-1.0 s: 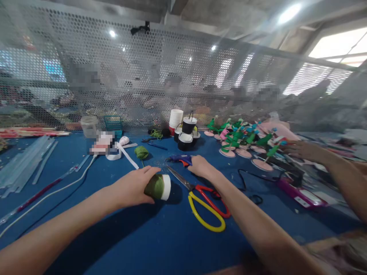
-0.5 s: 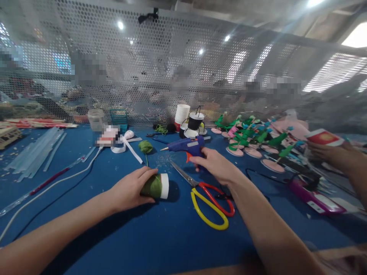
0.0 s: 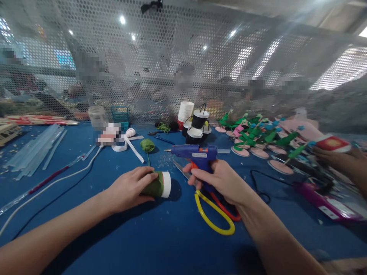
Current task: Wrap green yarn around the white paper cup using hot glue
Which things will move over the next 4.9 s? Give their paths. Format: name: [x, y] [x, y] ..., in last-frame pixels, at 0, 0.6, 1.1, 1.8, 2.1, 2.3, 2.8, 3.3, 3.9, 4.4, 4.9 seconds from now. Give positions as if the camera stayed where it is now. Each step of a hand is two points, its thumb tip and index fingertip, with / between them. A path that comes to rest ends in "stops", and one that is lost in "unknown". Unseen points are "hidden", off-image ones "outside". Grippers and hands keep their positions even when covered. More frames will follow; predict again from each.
white paper cup wrapped in green yarn: [157, 185] [154, 182] [152, 179] [152, 179] [153, 180] [153, 180] stops
blue hot glue gun: [198, 155] [196, 171] [190, 165] [192, 178] [192, 177] [193, 180] [193, 178] [193, 174] [190, 171] [194, 177] [195, 181]
left hand: [151, 197]/[157, 177] [148, 191]/[155, 172] [147, 189]/[153, 170] [147, 189]/[154, 170] [147, 188]/[154, 171] [147, 188]/[155, 172] [147, 189]/[156, 174] stops
right hand: [190, 169]/[186, 171] [187, 182]/[198, 191] [182, 176]/[184, 183] [185, 186]/[183, 187] [185, 184]/[183, 184] [185, 187]/[185, 190] [185, 187]/[183, 188] [186, 182]/[186, 188] [184, 179]/[185, 186] [187, 186]/[186, 189] [188, 190]/[190, 197]

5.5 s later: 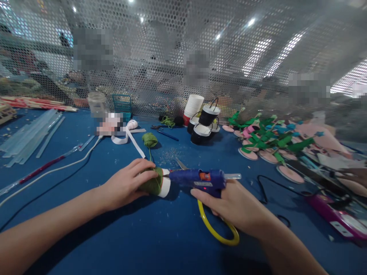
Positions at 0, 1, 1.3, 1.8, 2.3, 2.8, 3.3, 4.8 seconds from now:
white paper cup wrapped in green yarn: [155, 183] [154, 182] [154, 181] [154, 181] [155, 183] [156, 183] [158, 186] [160, 190]
blue hot glue gun: [202, 180] [201, 188] [202, 182] [200, 187] [197, 173] [202, 146] [210, 163] [210, 163]
green yarn strand: [151, 155] [151, 155] [151, 155] [151, 155] [151, 155] [151, 155] [151, 155] [161, 158]
left hand: [148, 187]/[158, 177] [146, 189]/[156, 175] [146, 188]/[156, 174] [147, 188]/[157, 175] [147, 188]/[157, 177] [148, 189]/[158, 180] [146, 191]/[159, 183] [158, 203]/[157, 176]
right hand: [191, 188]/[192, 193] [191, 198]/[193, 203] [192, 190]/[196, 200] [191, 195]/[203, 207] [187, 182]/[202, 195] [198, 149]/[198, 157] [158, 157]/[158, 171] [169, 167]/[166, 162]

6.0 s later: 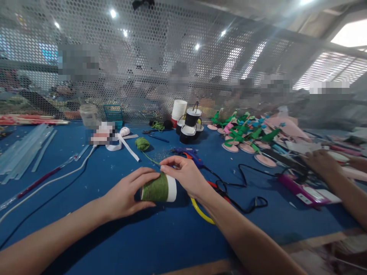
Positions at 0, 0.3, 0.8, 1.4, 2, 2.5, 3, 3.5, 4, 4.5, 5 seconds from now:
white paper cup wrapped in green yarn: [159, 189] [159, 186] [158, 186] [154, 183] [159, 194] [159, 196] [159, 196] [155, 186] [152, 179] [149, 179] [147, 177]
blue hot glue gun: [190, 155] [190, 155] [190, 155] [190, 155] [190, 155] [190, 155] [190, 155] [190, 155] [188, 152] [185, 155] [181, 168]
green yarn strand: [155, 162] [155, 161] [154, 163] [153, 163] [154, 164] [153, 164] [149, 165] [144, 157] stops
left hand: [155, 202]/[160, 176] [151, 196]/[161, 177] [149, 192]/[160, 179] [156, 192]/[152, 167] [157, 204]/[165, 176] [154, 206]/[164, 172] [156, 207]/[166, 179] [156, 197]/[157, 176] [154, 187]/[151, 170] [151, 187]/[150, 169] [149, 184]/[149, 168]
right hand: [160, 167]/[160, 165] [160, 167]/[161, 166] [160, 167]/[161, 160] [159, 171]/[158, 166] [159, 178]/[158, 172] [158, 179]/[157, 178] [153, 177]/[154, 176] [183, 143]/[179, 150] [188, 152]/[190, 148] [182, 168]/[181, 168] [178, 179]/[186, 186]

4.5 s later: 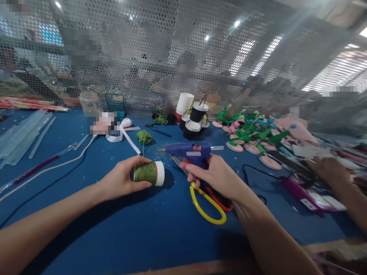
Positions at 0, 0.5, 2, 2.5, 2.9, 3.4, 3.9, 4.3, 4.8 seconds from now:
blue hot glue gun: [192, 152] [188, 167] [192, 169] [190, 165] [191, 167] [191, 173] [193, 173] [195, 170] [194, 165]
right hand: [186, 164]/[184, 165] [180, 176]/[188, 184] [185, 178]/[189, 186] [183, 175]/[191, 187] [185, 177]/[190, 185] [186, 181]/[191, 191] [187, 180]/[186, 187] [187, 178]/[189, 185] [186, 174]/[190, 184]

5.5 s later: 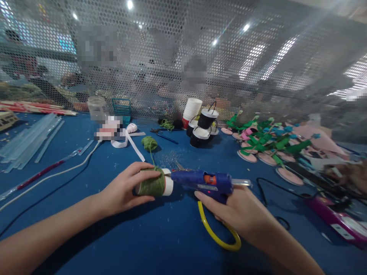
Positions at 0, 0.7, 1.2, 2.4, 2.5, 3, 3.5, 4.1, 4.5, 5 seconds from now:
white paper cup wrapped in green yarn: [156, 183] [151, 177] [153, 180] [158, 185] [158, 186] [161, 191] [160, 195] [164, 203] [165, 201] [166, 199]
blue hot glue gun: [206, 182] [201, 190] [207, 183] [198, 160] [209, 169] stops
green yarn strand: [153, 159] [153, 159] [153, 159] [153, 159] [153, 159] [162, 159] [177, 171] [177, 166] [172, 167] [166, 168]
left hand: [151, 195]/[160, 175] [154, 187]/[152, 165] [153, 191]/[157, 169] [152, 194]/[162, 183] [152, 195]/[163, 184] [154, 201]/[166, 190] [159, 209]/[161, 177] [162, 220]/[166, 186] [162, 219]/[168, 187] [161, 216]/[167, 186]
right hand: [196, 189]/[198, 199] [196, 196]/[194, 203] [195, 189]/[197, 198] [194, 154]/[195, 159] [184, 153]/[186, 162] [161, 165]/[162, 168] [177, 154]/[179, 163] [175, 155]/[176, 163] [170, 159]/[172, 168] [166, 165]/[170, 175]

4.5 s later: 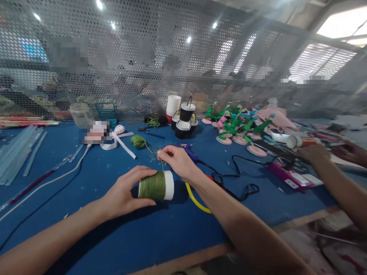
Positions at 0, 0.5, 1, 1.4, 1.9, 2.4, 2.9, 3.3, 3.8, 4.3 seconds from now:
white paper cup wrapped in green yarn: [156, 186] [156, 184] [154, 180] [155, 183] [150, 174] [149, 179] [154, 188] [152, 183] [149, 179] [146, 177]
blue hot glue gun: [189, 151] [189, 151] [189, 151] [189, 151] [189, 151] [189, 151] [189, 151] [189, 151] [183, 143] [178, 151]
green yarn strand: [158, 157] [154, 159] [151, 157] [152, 158] [149, 159] [150, 158] [146, 159] [144, 156] stops
left hand: [156, 200]/[157, 174] [154, 198]/[156, 173] [155, 198]/[154, 168] [153, 197]/[156, 173] [152, 194]/[149, 164] [151, 191]/[149, 167] [154, 200]/[159, 172] [152, 193]/[156, 171] [149, 187]/[153, 169] [147, 185]/[149, 167]
right hand: [157, 152]/[160, 159] [154, 157]/[158, 165] [153, 158]/[157, 164] [153, 157]/[157, 165] [153, 163]/[162, 171] [158, 156]/[153, 163] [147, 160]/[145, 171] [179, 132]/[177, 139] [184, 150]/[185, 144] [177, 166]/[175, 163]

